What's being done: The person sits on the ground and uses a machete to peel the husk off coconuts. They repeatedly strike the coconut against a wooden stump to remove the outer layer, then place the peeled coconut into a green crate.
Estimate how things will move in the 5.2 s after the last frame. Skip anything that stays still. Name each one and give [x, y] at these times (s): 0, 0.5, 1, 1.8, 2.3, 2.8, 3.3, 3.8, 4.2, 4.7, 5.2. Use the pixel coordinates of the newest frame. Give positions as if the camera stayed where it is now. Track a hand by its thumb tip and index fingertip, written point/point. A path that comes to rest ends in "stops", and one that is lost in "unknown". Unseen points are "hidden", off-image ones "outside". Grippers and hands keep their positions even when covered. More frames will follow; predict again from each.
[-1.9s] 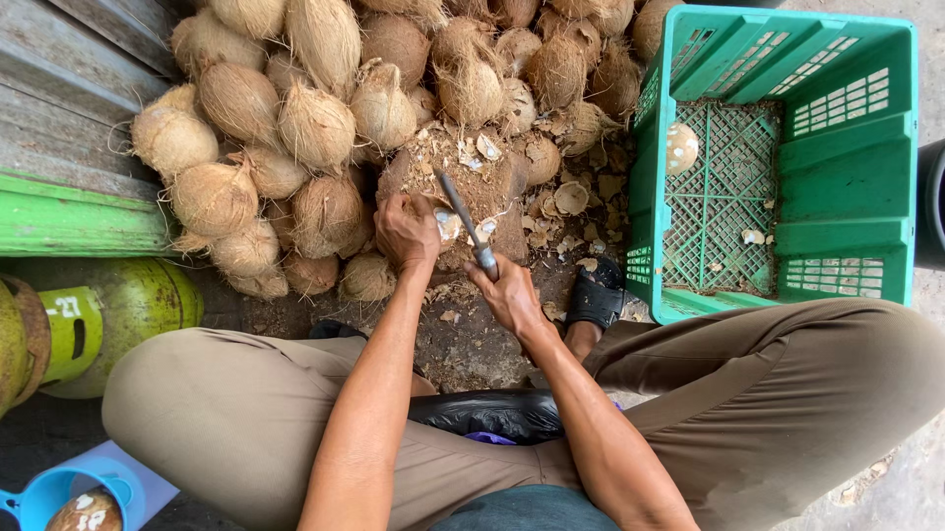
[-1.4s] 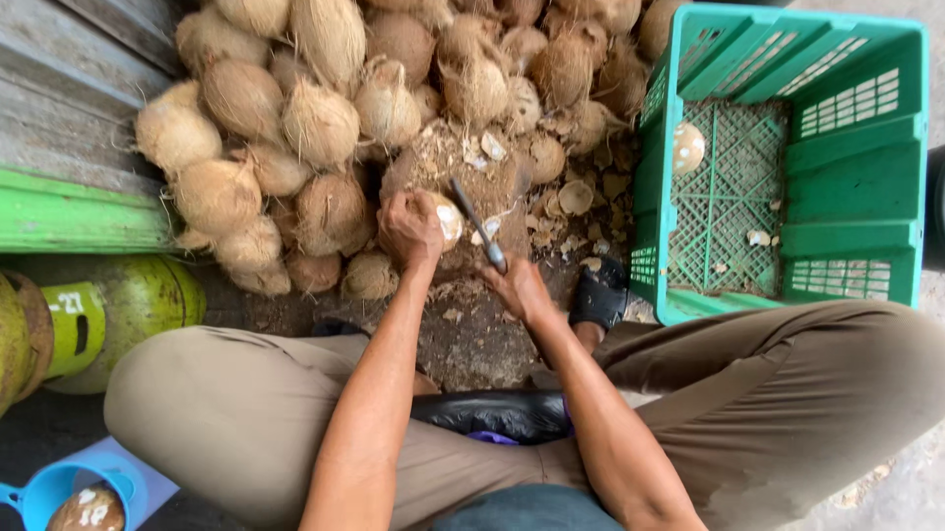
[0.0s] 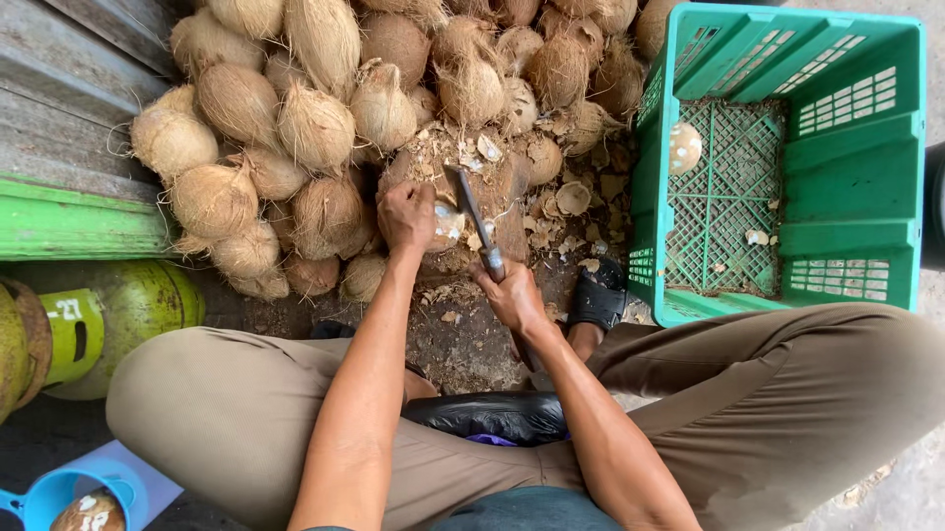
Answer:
left hand: [423, 187]/[427, 210] [421, 188]/[423, 213] [431, 192]/[433, 204] [445, 200]/[430, 206] [434, 185]/[431, 195] [428, 191]/[430, 196] stops
right hand: [474, 269]/[480, 288] [472, 272]/[493, 293] [471, 266]/[492, 288] [476, 273]/[489, 288] [476, 254]/[494, 276] [479, 259]/[493, 279] [476, 260]/[491, 281] [474, 264]/[485, 282] [477, 265]/[490, 285] [469, 262]/[480, 283] [474, 271]/[480, 281]

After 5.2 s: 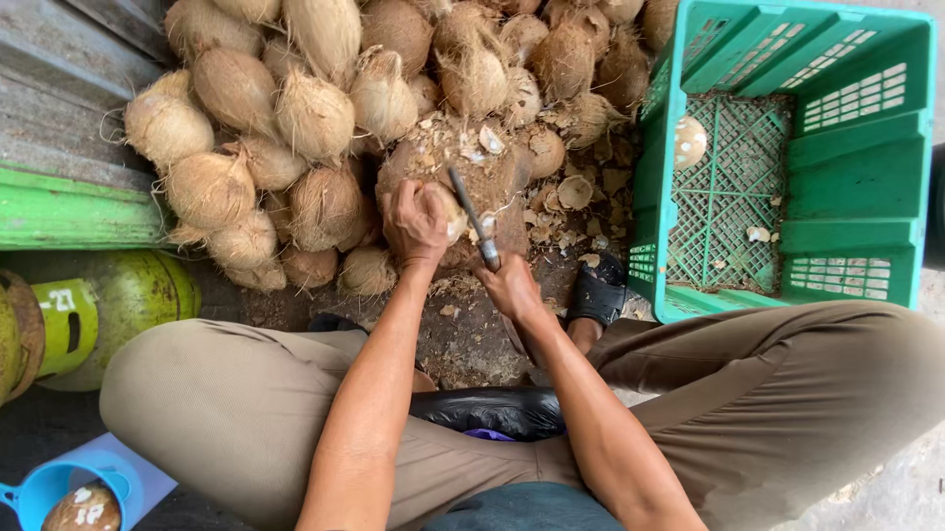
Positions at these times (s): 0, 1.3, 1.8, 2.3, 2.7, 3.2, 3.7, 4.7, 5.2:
machete with wooden handle: [486, 246] [508, 234] [487, 251] [497, 224] [512, 216] [488, 239] [495, 233] [509, 241] [520, 236]
right hand: [475, 267]/[481, 278] [484, 242]/[499, 270] [463, 261]/[484, 284] [478, 249]/[485, 268] [486, 241]/[498, 266] [468, 255]/[489, 278] [477, 257]/[491, 278] [489, 249]/[493, 269] [496, 247]/[506, 273]

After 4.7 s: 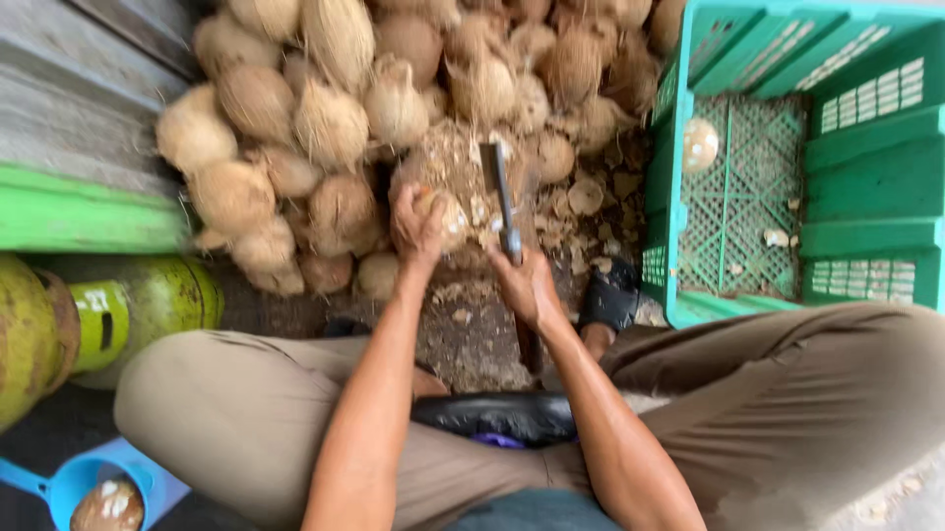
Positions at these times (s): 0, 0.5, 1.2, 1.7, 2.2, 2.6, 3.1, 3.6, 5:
machete with wooden handle: [511, 239] [522, 234] [500, 244] [496, 247] [491, 256] [486, 247] [517, 228] [486, 260] [486, 260]
left hand: [443, 186]/[425, 189] [439, 180]/[443, 195] [435, 186]/[429, 208] [419, 191]/[426, 206] [421, 189]/[425, 198] [420, 188]/[425, 203] [446, 200]/[410, 202] [422, 190]/[427, 209] [415, 187]/[423, 195]
right hand: [492, 247]/[496, 267] [498, 245]/[508, 270] [484, 269]/[501, 286] [475, 256]/[492, 279] [469, 267]/[480, 285] [472, 268]/[478, 285] [493, 239]/[507, 259] [468, 272]/[484, 289] [463, 261]/[484, 284]

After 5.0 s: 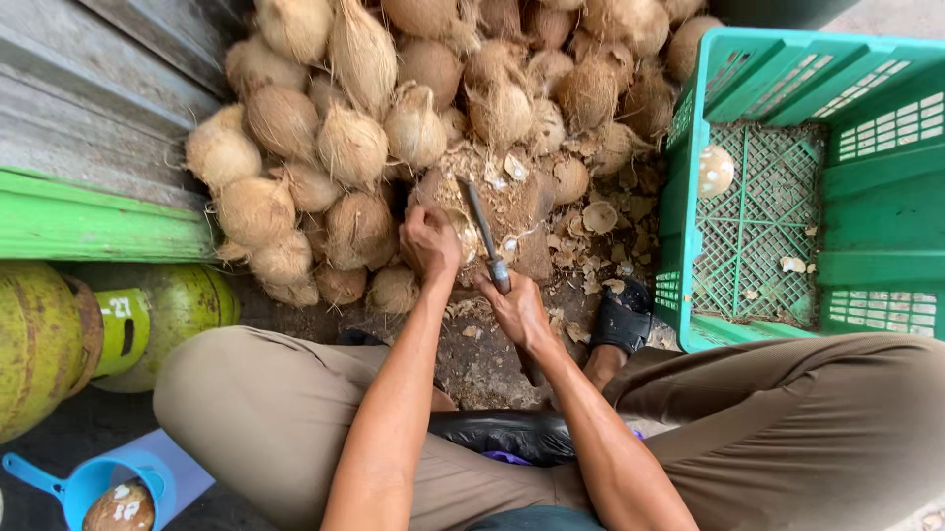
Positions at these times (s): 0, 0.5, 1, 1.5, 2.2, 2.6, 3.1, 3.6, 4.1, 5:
machete with wooden handle: [498, 268] [496, 264] [498, 253] [500, 247] [518, 239] [508, 255] [501, 267] [507, 265] [516, 246] [501, 262]
small partly shelled coconut: [449, 237] [444, 229] [441, 223] [442, 220] [444, 219] [449, 231] [437, 228] [445, 236] [452, 214] [444, 223]
left hand: [429, 194]/[438, 203] [420, 198]/[431, 217] [416, 191]/[425, 212] [420, 197]/[427, 215] [417, 198]/[425, 218] [421, 198]/[431, 216] [423, 192]/[423, 214] [441, 196]/[435, 214] [429, 187]/[438, 209] [429, 184]/[435, 204]
right hand: [475, 268]/[495, 292] [482, 282]/[492, 295] [481, 263]/[491, 281] [481, 269]/[498, 288] [488, 260]/[496, 287] [489, 271]/[501, 290] [483, 278]/[496, 295] [485, 277]/[497, 294] [493, 263]/[509, 286] [487, 276]/[494, 291]

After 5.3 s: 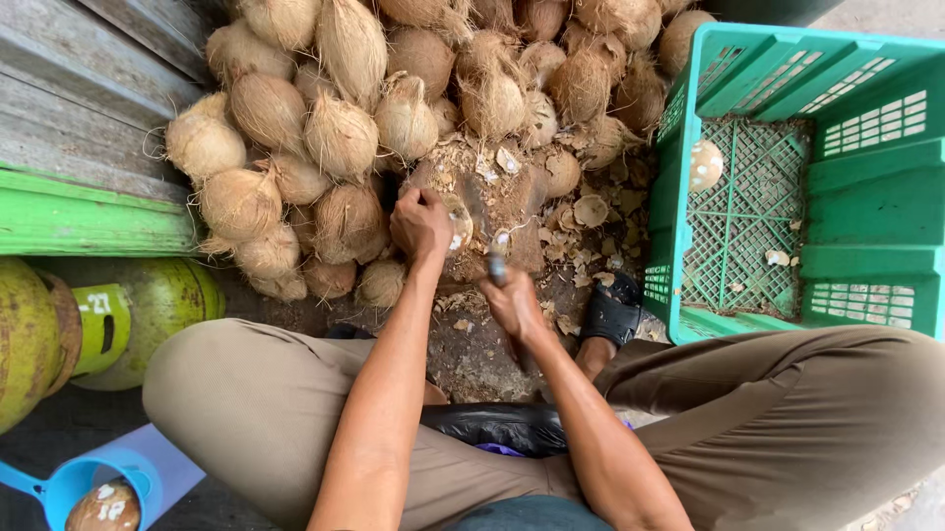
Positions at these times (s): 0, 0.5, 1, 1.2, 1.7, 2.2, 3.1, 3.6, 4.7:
small partly shelled coconut: [444, 223] [438, 236] [431, 237] [434, 237] [441, 244] [437, 238] [436, 228] [443, 232] [451, 227]
left hand: [423, 192]/[436, 209] [416, 192]/[432, 211] [447, 215]/[423, 219] [408, 204]/[418, 220] [418, 215]/[427, 223] [416, 208]/[426, 220] [446, 204]/[416, 203] [424, 197]/[433, 205] [430, 193]/[437, 212]
right hand: [480, 272]/[482, 285] [481, 269]/[491, 292] [481, 279]/[492, 296] [470, 287]/[486, 305] [485, 278]/[493, 297] [478, 287]/[492, 301] [486, 270]/[499, 288] [482, 275]/[495, 289] [480, 278]/[489, 295]

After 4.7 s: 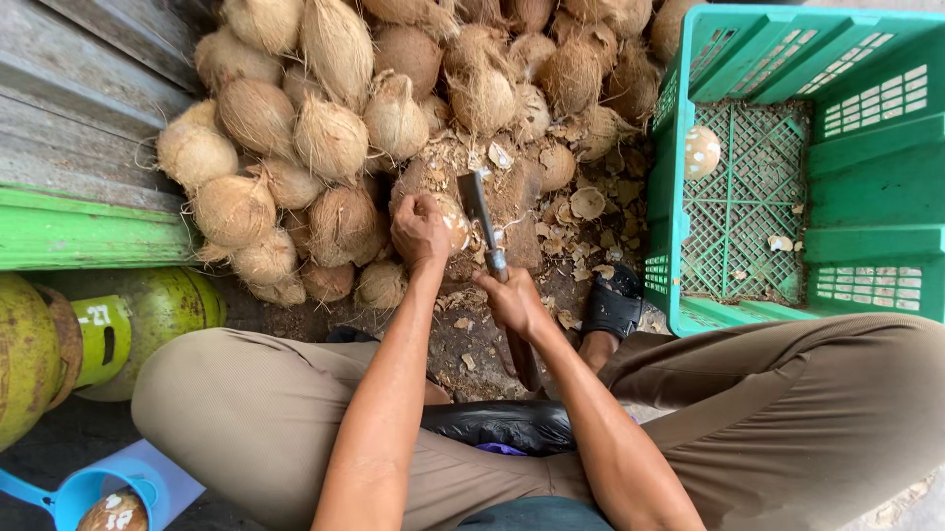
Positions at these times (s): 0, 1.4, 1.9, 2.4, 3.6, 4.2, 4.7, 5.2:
machete with wooden handle: [496, 261] [489, 261] [485, 259] [489, 264] [481, 250] [507, 241] [494, 249] [495, 247]
left hand: [419, 193]/[427, 211] [431, 205]/[399, 211] [420, 203]/[427, 207] [424, 194]/[424, 198] [432, 191]/[432, 204] [427, 205]/[430, 216] stops
right hand: [473, 276]/[483, 292] [472, 282]/[479, 292] [468, 270]/[486, 289] [473, 273]/[482, 292] [476, 266]/[488, 280] [489, 264]/[499, 281] stops

